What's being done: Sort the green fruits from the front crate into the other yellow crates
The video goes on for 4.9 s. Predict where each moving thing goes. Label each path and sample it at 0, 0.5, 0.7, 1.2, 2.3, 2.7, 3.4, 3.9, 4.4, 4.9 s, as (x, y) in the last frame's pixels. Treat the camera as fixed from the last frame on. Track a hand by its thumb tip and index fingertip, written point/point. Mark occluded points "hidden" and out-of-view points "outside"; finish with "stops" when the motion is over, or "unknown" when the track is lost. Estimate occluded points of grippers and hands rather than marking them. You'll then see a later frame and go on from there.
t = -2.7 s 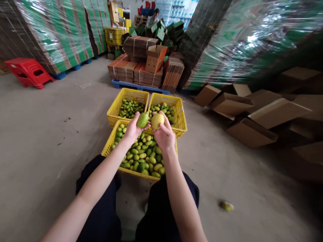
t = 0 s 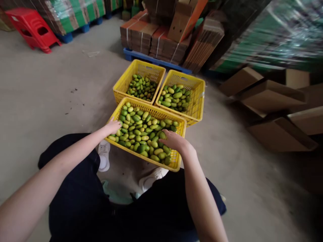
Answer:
green mango: hidden hidden hidden hidden (148, 114) (157, 114) (154, 115) (147, 118) (151, 109) (153, 110)
green mango: hidden hidden hidden hidden (157, 130) (177, 121) (167, 118) (161, 119) (166, 114) (164, 115)
left hand: (117, 129)/(121, 128) (124, 127)/(125, 127) (142, 128)/(143, 129) (137, 130)/(137, 130) (148, 122)/(148, 114) (163, 124)/(156, 113) (160, 125)/(158, 109) (152, 105)/(154, 118) (157, 116)/(153, 104) (155, 111)/(153, 102)
right hand: (160, 139)/(161, 133) (149, 134)/(148, 126) (145, 131)/(146, 122) (162, 135)/(157, 133) (153, 138)/(151, 129) (169, 126)/(178, 115) (162, 122)/(168, 114) (159, 118)/(167, 112) (160, 117)/(171, 110) (163, 117)/(169, 110)

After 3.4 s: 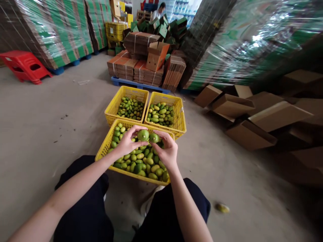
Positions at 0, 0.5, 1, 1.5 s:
left hand: (149, 144)/(146, 130) (140, 128)/(144, 138) (145, 136)/(141, 126) (144, 132)/(141, 125)

